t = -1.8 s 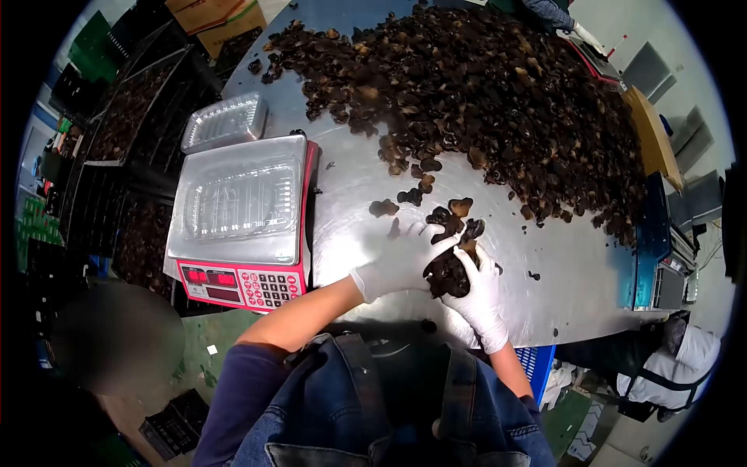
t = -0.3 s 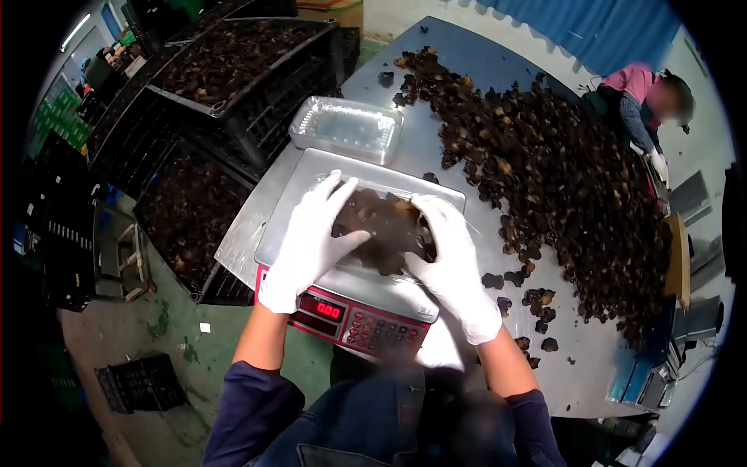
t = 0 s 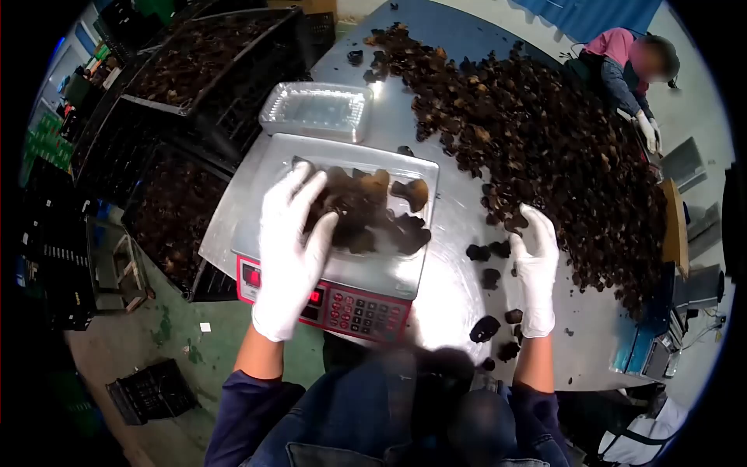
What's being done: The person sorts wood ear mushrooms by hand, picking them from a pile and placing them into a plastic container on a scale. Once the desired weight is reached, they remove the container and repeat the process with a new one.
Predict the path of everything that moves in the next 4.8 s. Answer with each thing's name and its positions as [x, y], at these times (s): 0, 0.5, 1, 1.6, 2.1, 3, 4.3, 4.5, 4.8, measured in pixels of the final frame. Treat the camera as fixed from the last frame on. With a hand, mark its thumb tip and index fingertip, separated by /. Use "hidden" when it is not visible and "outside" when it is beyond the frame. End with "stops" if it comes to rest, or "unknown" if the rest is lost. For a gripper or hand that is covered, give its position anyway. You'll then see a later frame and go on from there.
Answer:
clear plastic container: [360, 210] [360, 210] [360, 210] [358, 203] [517, 272] [596, 369] [611, 365] stops
clear plastic container: [316, 110] [316, 110] [316, 110] [316, 110] [316, 110] [325, 106] [353, 111] [323, 191] [336, 197]
handful of wood ear mushrooms: [362, 210] [362, 210] [362, 210] [362, 210] [532, 280] [600, 366] [612, 362] stops
left hand: [335, 223]/[328, 181] [502, 260]/[506, 237] [495, 253]/[501, 238] [299, 185]/[295, 166] [503, 249]/[500, 219] [320, 129]/[316, 118] [333, 101]/[341, 97] [322, 194]/[339, 181] [451, 299]/[474, 265]
right hand: [515, 237]/[522, 210] [522, 280]/[538, 253] [526, 276]/[532, 267] [453, 211]/[457, 195] [578, 287]/[561, 275] [608, 395]/[607, 387] [530, 312]/[534, 311] [547, 386]/[548, 382] [518, 280]/[527, 257]

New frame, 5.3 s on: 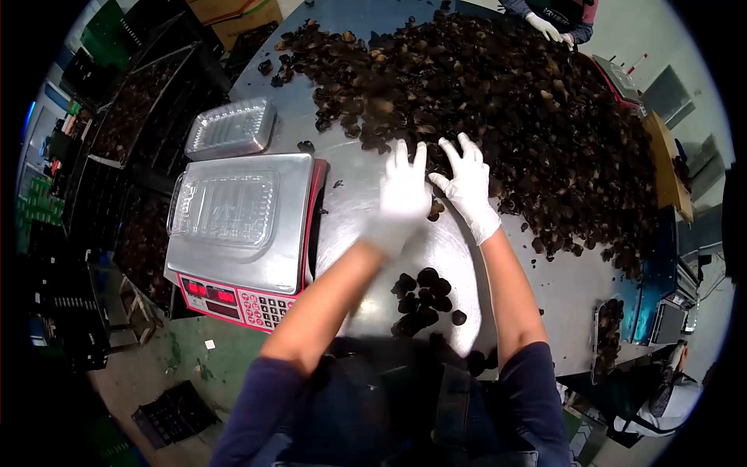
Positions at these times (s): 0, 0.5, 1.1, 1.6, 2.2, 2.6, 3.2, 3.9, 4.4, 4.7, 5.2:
left hand: [421, 189]/[421, 154] [396, 225]/[395, 208] [411, 192]/[404, 196] [402, 227]/[403, 220] [425, 248]/[430, 227] [417, 186]/[409, 155] [439, 197]/[436, 172] [438, 184]/[437, 176] [452, 185]/[446, 173] [461, 194]/[461, 183] [449, 222]/[453, 217]
right hand: [437, 176]/[444, 147] [454, 187]/[459, 166] [471, 189]/[467, 183] [449, 223]/[453, 223] [440, 363]/[491, 328] [475, 261]/[493, 230] [476, 254]/[483, 232] [473, 183]/[480, 172] [548, 323]/[550, 308] [502, 223]/[511, 201] [472, 305]/[477, 281]

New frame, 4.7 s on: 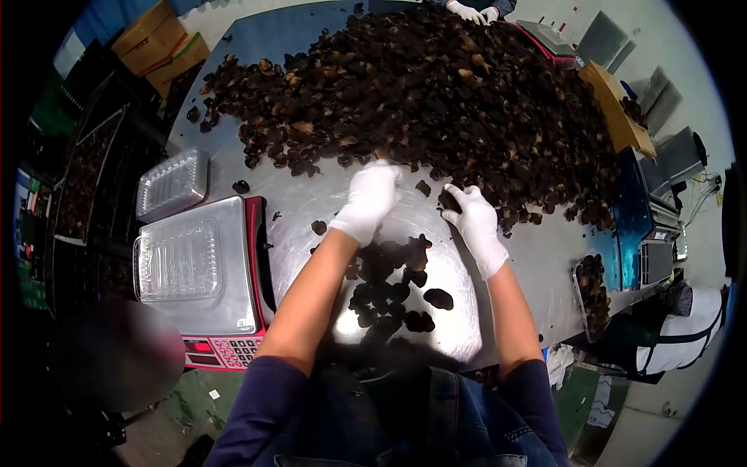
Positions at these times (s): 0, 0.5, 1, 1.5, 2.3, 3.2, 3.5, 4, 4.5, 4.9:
handful of wood ear mushrooms: [389, 286] [389, 286] [382, 267] [379, 266] [377, 264] [380, 271] [381, 263] [393, 274] [199, 261] [165, 260]
left hand: [395, 197]/[393, 186] [390, 226]/[393, 220] [425, 355]/[439, 340] [376, 351]/[374, 312] [433, 335]/[438, 319] [347, 291]/[341, 203] [344, 298]/[364, 225] [379, 288]/[378, 258] [193, 278]/[181, 249] [174, 284]/[155, 249]
right hand: [447, 213]/[450, 189] [431, 304]/[430, 279] [512, 318]/[511, 314] [426, 325]/[474, 268] [390, 353]/[437, 310] [366, 327]/[404, 265] [374, 301]/[408, 244] [385, 293]/[387, 260] [207, 280]/[173, 245] [180, 288]/[160, 235]

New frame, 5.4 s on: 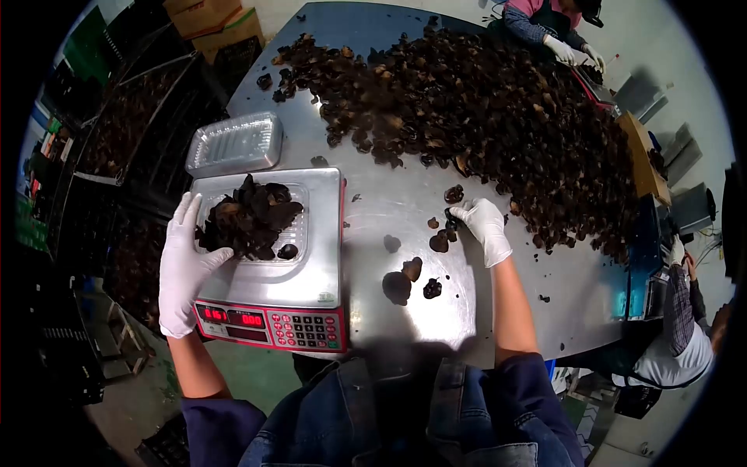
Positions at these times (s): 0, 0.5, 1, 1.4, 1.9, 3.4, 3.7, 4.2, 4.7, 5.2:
clear plastic container: [254, 224] [254, 224] [254, 224] [254, 224] [254, 224] [257, 221] [284, 226] stops
handful of wood ear mushrooms: [250, 219] [250, 219] [250, 219] [250, 219] [250, 219] [232, 229] [261, 240] stops
left hand: [223, 257]/[197, 195] [462, 195]/[466, 182] [462, 256]/[462, 250] [482, 345]/[492, 313] [428, 299]/[396, 236] [194, 199]/[198, 190] [157, 206]/[165, 195] [195, 216]/[193, 205] [243, 194]/[228, 192] [231, 217]/[228, 210]
right hand: [451, 209]/[466, 216] [526, 295]/[526, 292] [460, 214]/[456, 209] [537, 400]/[537, 380] [448, 245]/[436, 209] [286, 241]/[281, 196] [319, 225]/[319, 189] [341, 201]/[350, 171] [387, 219]/[392, 192] [409, 237]/[407, 214]

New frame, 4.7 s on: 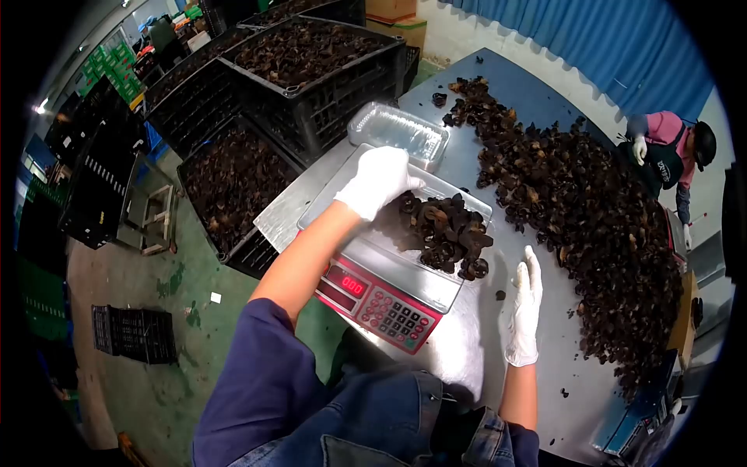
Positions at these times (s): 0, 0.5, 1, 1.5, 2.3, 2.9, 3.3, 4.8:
clear plastic container: [432, 230] [432, 230] [432, 230] [432, 230] [554, 375] [579, 447] [591, 439] [591, 439]
clear plastic container: [398, 134] [398, 134] [398, 134] [398, 134] [398, 134] [407, 136] [395, 132] [402, 229]
handful of wood ear mushrooms: [439, 231] [439, 231] [439, 231] [439, 231] [561, 376] [582, 446] [593, 438] [593, 438]
left hand: [418, 183]/[402, 172] [412, 194]/[407, 187] [496, 284]/[497, 280] [428, 222]/[420, 191] [547, 355]/[556, 319] [431, 129]/[433, 122] [404, 155]/[400, 155] [422, 298]/[443, 278]
right hand: [523, 265]/[527, 248] [520, 288]/[525, 270] [540, 294]/[532, 285] [526, 271]/[516, 260] [588, 404]/[579, 392] outside/[575, 464] [585, 441]/[595, 443] [523, 292]/[547, 276]

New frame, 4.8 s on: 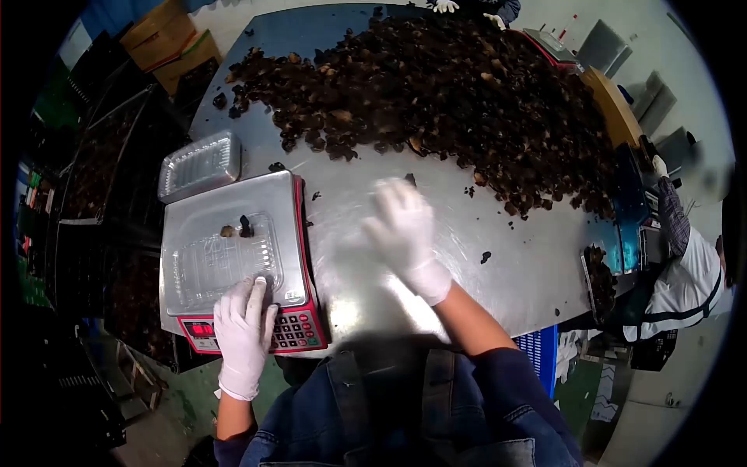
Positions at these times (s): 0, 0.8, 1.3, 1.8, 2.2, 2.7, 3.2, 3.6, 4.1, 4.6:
left hand: [270, 308]/[264, 283] [511, 253]/[503, 215] [445, 218]/[420, 180] [403, 199]/[369, 176] [409, 201]/[373, 175] [410, 198]/[377, 172] [408, 272]/[410, 254] [399, 288]/[386, 259] [420, 295]/[427, 268] [417, 295]/[417, 272]
right hand: [372, 224]/[386, 190] [531, 292]/[530, 279] [541, 183]/[557, 171] [436, 203]/[435, 176] [516, 133]/[527, 127] [448, 152]/[459, 124] [431, 282]/[432, 254] [434, 249]/[438, 218] [487, 267]/[498, 243] [436, 258]/[440, 253]

